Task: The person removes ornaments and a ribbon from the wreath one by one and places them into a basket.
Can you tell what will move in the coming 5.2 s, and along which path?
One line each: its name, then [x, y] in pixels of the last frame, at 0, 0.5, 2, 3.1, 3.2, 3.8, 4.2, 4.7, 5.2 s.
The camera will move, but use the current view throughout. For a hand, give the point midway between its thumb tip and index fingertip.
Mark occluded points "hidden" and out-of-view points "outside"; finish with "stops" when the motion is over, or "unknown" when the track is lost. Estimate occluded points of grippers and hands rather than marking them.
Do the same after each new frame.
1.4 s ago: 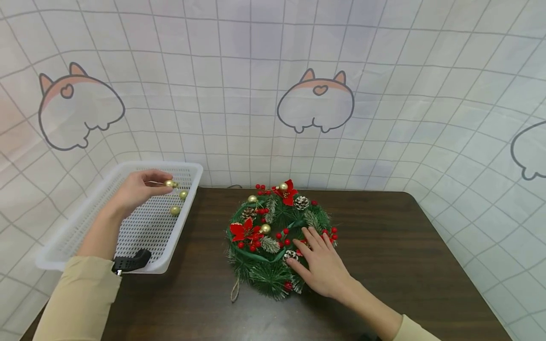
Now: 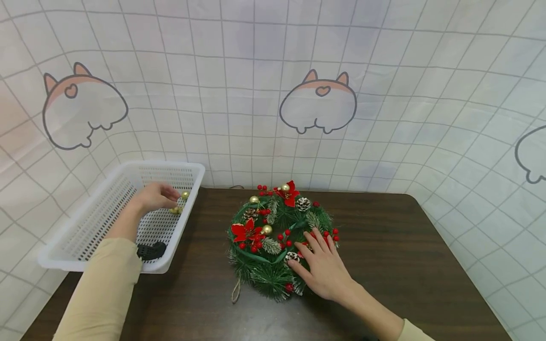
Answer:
small gold ball ornament: [267, 229] [267, 229] [267, 229] [267, 231] [266, 231] [258, 223] [254, 222] [256, 227] [262, 232]
left hand: [182, 200] [187, 193] [253, 207] [270, 227] [270, 227] [263, 221] [260, 220] [261, 226] [265, 231]

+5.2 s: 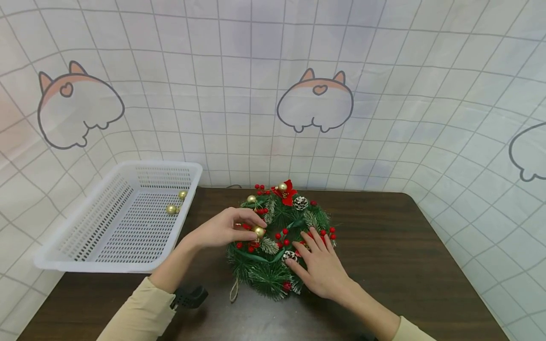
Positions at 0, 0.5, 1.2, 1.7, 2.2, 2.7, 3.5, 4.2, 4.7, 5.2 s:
small gold ball ornament: [259, 231] [265, 233] [267, 218] [247, 202] [225, 188] [204, 175] [179, 173] [171, 185] [173, 191] [177, 198]
left hand: [262, 230] [268, 231] [269, 217] [251, 202] [229, 188] [209, 175] [184, 172] [179, 182] [180, 189] [183, 196]

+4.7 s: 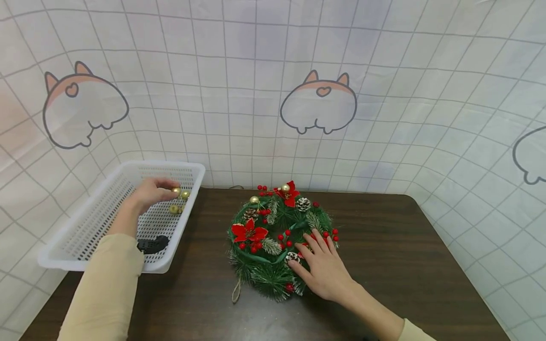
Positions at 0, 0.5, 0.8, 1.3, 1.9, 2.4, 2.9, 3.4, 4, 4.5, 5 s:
small gold ball ornament: [176, 191] [180, 198] [180, 201] stops
left hand: [183, 189] [185, 196] [186, 195] [187, 186] [213, 173] [235, 176] [247, 186] [254, 193] [257, 197] stops

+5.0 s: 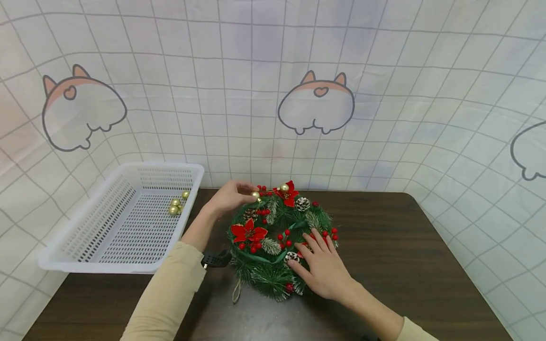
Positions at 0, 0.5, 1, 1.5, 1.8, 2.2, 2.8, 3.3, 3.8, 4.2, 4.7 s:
small gold ball ornament: [255, 195] [257, 199] [261, 195] [247, 185] [237, 182] [223, 179] [198, 175] [183, 179] [176, 188] [176, 198] [164, 243]
left hand: [258, 194] [261, 198] [264, 194] [251, 184] [241, 181] [227, 178] [204, 175] [189, 179] [183, 187] stops

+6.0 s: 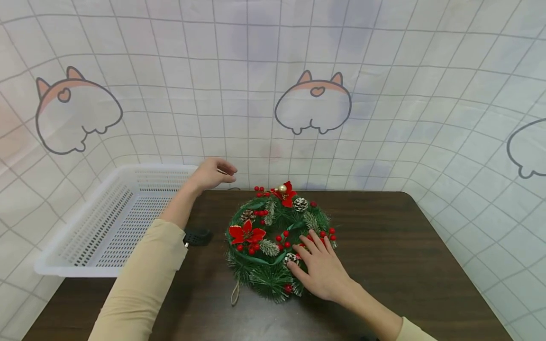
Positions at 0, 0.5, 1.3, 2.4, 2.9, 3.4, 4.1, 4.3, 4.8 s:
small gold ball ornament: [282, 189] [282, 189] [282, 189] [282, 188] [281, 185] [274, 180] [268, 177] [268, 178] [259, 178]
left hand: [237, 175] [258, 178] [276, 185] [282, 187] [282, 184] [276, 179] [271, 176] [269, 177] [261, 177]

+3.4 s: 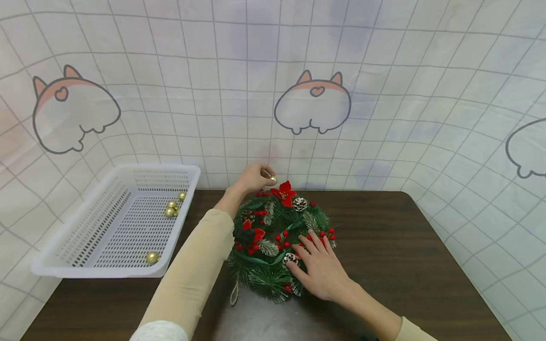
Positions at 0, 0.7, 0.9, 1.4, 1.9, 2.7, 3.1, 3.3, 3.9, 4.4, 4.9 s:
small gold ball ornament: [273, 180] [268, 177] [267, 178] [258, 178] [251, 179] [233, 168] [226, 169] [222, 172] [197, 178] [175, 177] [172, 189]
left hand: [275, 179] [270, 176] [268, 176] [260, 176] [254, 178] [236, 166] [230, 168] [225, 171] [202, 177] [180, 176] [178, 189]

